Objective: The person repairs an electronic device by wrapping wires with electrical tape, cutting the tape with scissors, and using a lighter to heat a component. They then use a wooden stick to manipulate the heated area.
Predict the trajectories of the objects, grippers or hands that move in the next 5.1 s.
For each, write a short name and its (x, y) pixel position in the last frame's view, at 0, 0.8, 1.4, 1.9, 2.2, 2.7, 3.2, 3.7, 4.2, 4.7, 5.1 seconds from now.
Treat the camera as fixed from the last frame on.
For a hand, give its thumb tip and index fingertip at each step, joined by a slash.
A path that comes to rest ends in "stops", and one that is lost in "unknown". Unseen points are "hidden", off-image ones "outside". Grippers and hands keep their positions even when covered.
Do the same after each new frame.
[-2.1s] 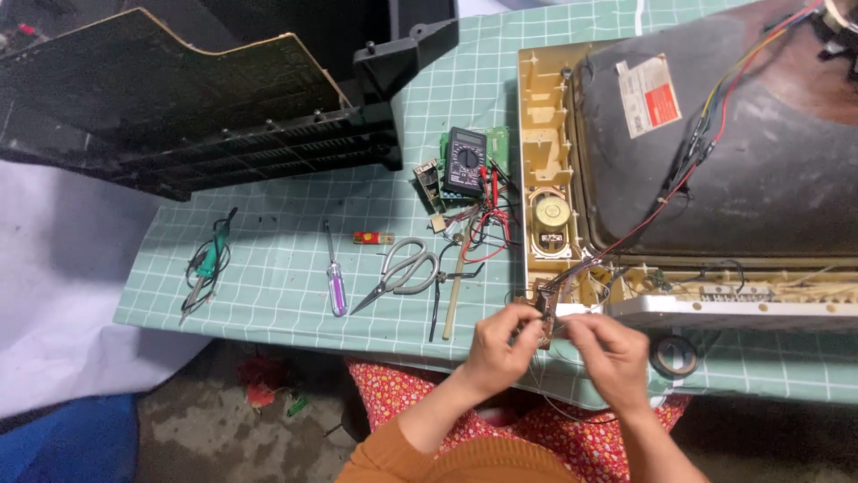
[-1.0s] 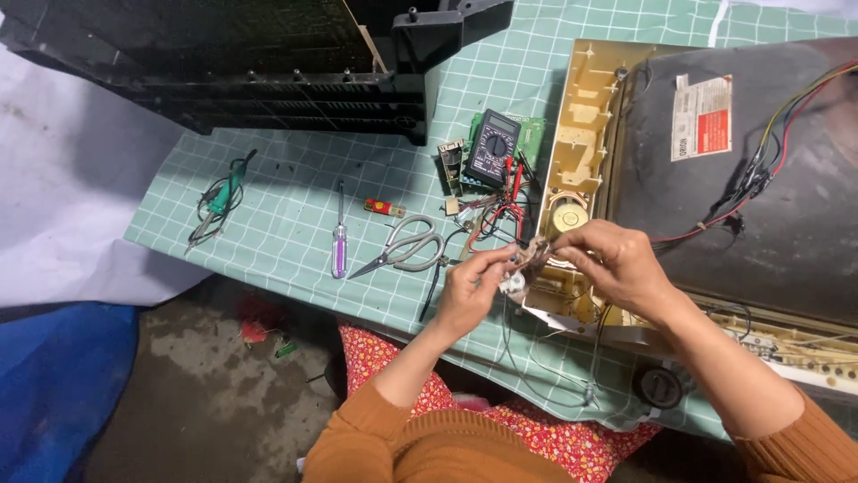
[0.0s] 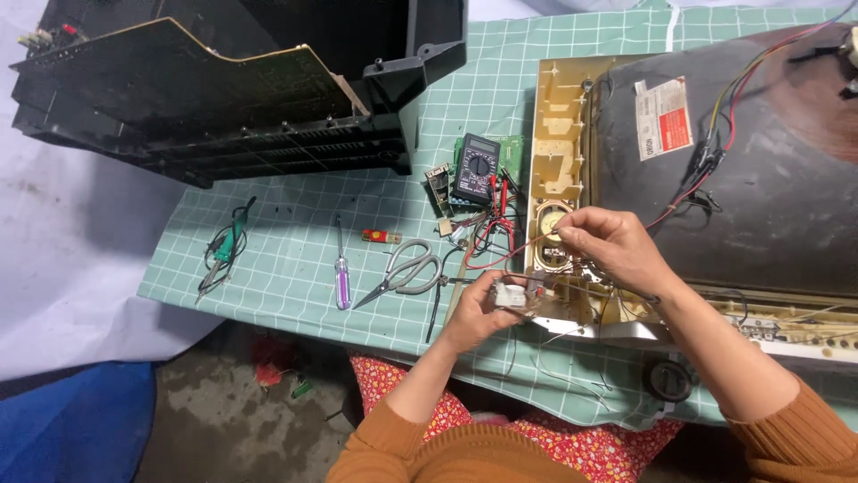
small circuit board with attached wires: (516, 295) (511, 298) (515, 299) (509, 294) (502, 282) (500, 273) (494, 270) (493, 250) stops
left hand: (524, 318)/(518, 281) (513, 316)/(511, 285) (519, 320)/(518, 288) (512, 311)/(509, 283) (499, 288)/(500, 270) (495, 284)/(494, 263) (493, 289)/(489, 255) (478, 271)/(479, 253) (516, 275)/(529, 273) (529, 290)/(531, 280) (531, 280)/(535, 280)
right hand: (561, 230)/(554, 229) (554, 246)/(547, 227) (557, 236)/(558, 234) (569, 223)/(560, 222) (628, 212)/(573, 231) (584, 221)/(571, 225) (582, 225)/(573, 238) (571, 242)/(570, 256) (554, 280)/(547, 264) (551, 265)/(540, 263) (551, 277)/(544, 270)

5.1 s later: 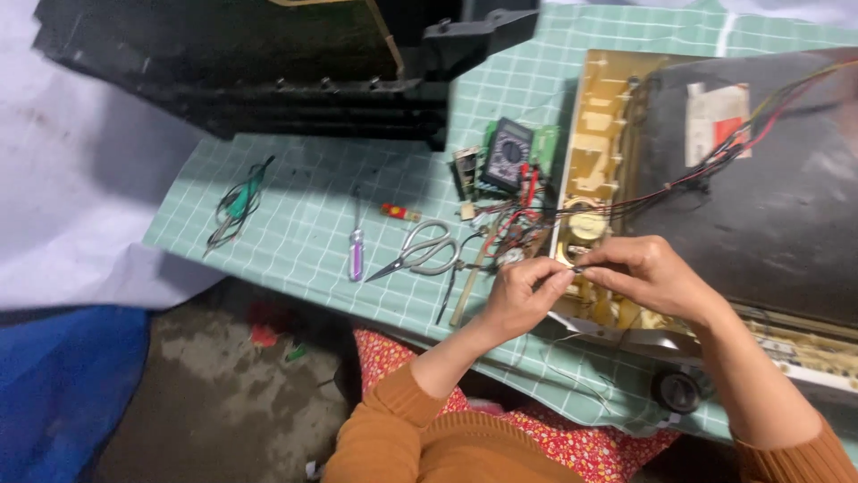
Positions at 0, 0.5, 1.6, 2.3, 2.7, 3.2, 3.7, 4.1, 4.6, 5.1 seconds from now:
small circuit board with attached wires: (517, 246) (517, 246) (517, 246) (517, 246) (517, 246) (529, 267) (532, 287) (533, 286) (533, 279) (533, 275)
red lighter: (399, 212) (393, 213) (452, 261) (533, 307) (574, 330) (588, 334) (597, 335) (588, 333) (580, 326) (577, 315)
left hand: (568, 276)/(570, 276) (410, 234)/(417, 216) (452, 253)/(458, 249) (493, 266)/(497, 247) (531, 244)/(528, 222) (520, 264)/(530, 255) (521, 275)/(526, 273) (531, 287)/(533, 287) (533, 292)/(535, 293) (531, 285)/(538, 282)
right hand: (588, 276)/(579, 267) (583, 290)/(574, 282) (589, 258)/(593, 242) (535, 323)/(532, 298) (566, 345)/(564, 325) (576, 346)/(576, 320) (584, 339)/(579, 338) (575, 334)/(575, 334) (578, 326)/(562, 301) (581, 284)/(557, 317)

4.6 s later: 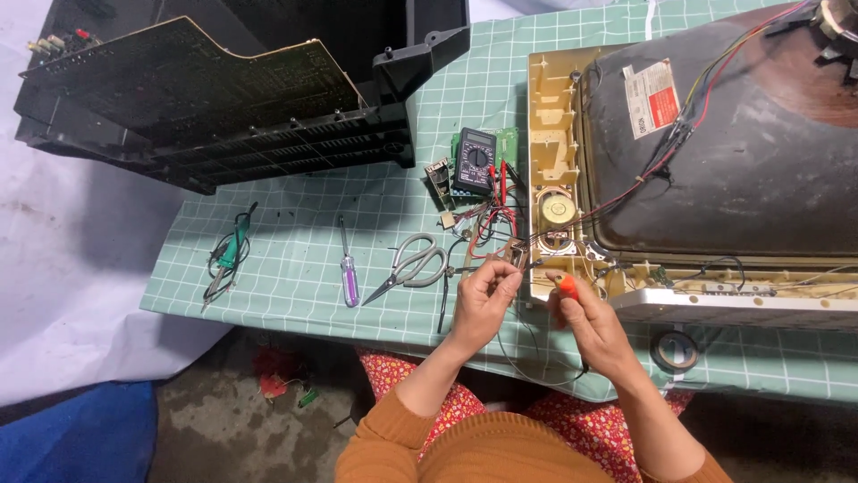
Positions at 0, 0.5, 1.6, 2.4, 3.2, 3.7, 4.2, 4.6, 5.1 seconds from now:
red lighter: (566, 297) (563, 289) (548, 262) (552, 258) (545, 249) (543, 259) (558, 256) (539, 239) (422, 227)
left hand: (518, 274)/(520, 276) (515, 269)/(521, 265) (516, 255)/(512, 253) (503, 236)/(498, 233) (501, 235)/(495, 231) (506, 240)/(501, 236) (504, 239)/(499, 236) (505, 250)/(503, 247) (514, 272)/(519, 277)
right hand: (566, 299)/(546, 279) (563, 261)/(548, 297) (551, 235)/(536, 284) (564, 231)/(534, 274) (550, 224)/(533, 266) (540, 234)/(529, 272) (581, 225)/(539, 266) (530, 245)/(524, 241) (426, 234)/(431, 226)

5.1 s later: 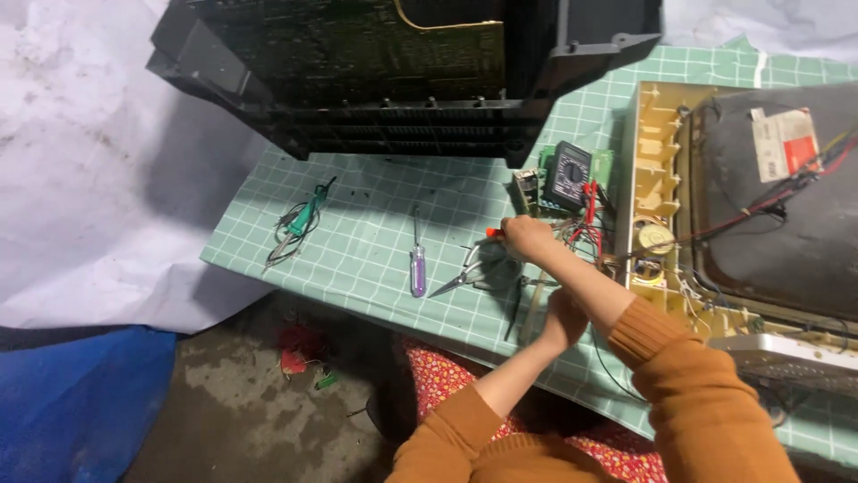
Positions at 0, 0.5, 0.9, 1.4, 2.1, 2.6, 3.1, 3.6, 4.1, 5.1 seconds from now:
small circuit board with attached wires: (600, 287) (602, 286) (605, 285) (618, 267) hidden hidden (621, 282) (595, 272) (600, 270) (655, 243)
red lighter: (499, 232) (481, 225) stops
left hand: (583, 295)/(586, 300) (601, 288)/(603, 289) (612, 281)/(615, 272) (634, 272)/(637, 265) (643, 266)/(647, 269) (643, 273)/(645, 271) (631, 266)/(636, 256) (589, 257)/(589, 246) (592, 255)/(594, 242) (656, 232)/(621, 207)
right hand: (503, 240)/(507, 233) (526, 237)/(526, 225) (656, 262)/(641, 258) (658, 272)/(646, 260) (657, 267)/(651, 265) (656, 268)/(654, 268) (665, 265)/(660, 262) (682, 254)/(674, 253) (694, 242)/(686, 239) (703, 318)/(718, 262)

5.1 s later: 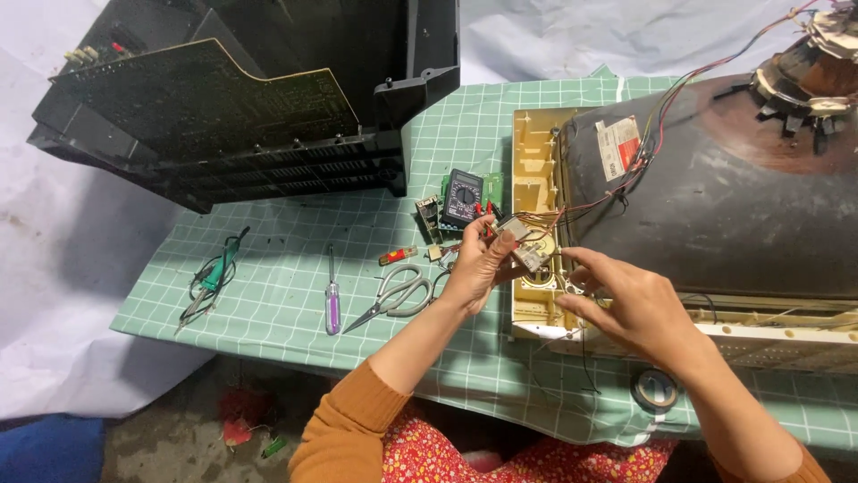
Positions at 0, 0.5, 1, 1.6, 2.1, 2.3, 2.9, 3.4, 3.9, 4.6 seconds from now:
small circuit board with attached wires: (520, 244) (553, 236) (610, 180) (671, 155) (704, 152) (761, 91) (849, 38) (849, 24) outside hidden
left hand: (508, 232)/(495, 217) (519, 221)/(509, 214) (584, 167)/(564, 169) (668, 163)/(626, 108) (675, 188)/(719, 107) (718, 143)/(791, 35) (780, 96)/outside (792, 74)/outside outside unknown
right hand: (561, 305)/(564, 251) (648, 224)/(637, 222) (659, 220)/(673, 166) (712, 180)/(708, 145) (776, 146)/(721, 121) outside/(742, 118) outside/(764, 96) outside/(790, 91) outside/(854, 82) outside/(847, 105)

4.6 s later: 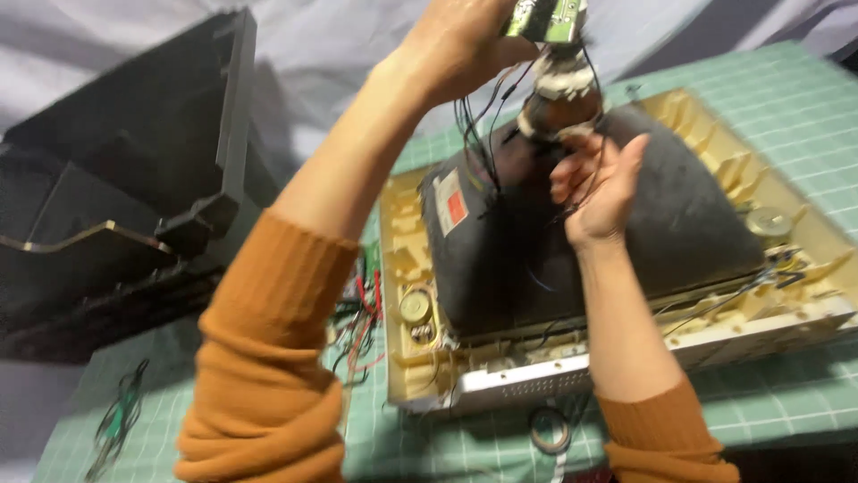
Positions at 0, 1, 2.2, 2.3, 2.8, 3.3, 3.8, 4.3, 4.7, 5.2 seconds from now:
small circuit board with attached wires: hidden (359, 366) (407, 347) (403, 359) (389, 385) (392, 376) stops
thin tan stick: (340, 409) (340, 409) (340, 409) (340, 409) (340, 409) (340, 409) (340, 409) (340, 409) (348, 370) (300, 436)
right hand: (644, 144)/(569, 139) (559, 176)/(545, 181) (454, 272)/(441, 257) (459, 269)/(449, 255) (444, 307)/(439, 305) (415, 432)/(409, 428) (400, 479)/(398, 473) outside outside (278, 386)/(275, 375)

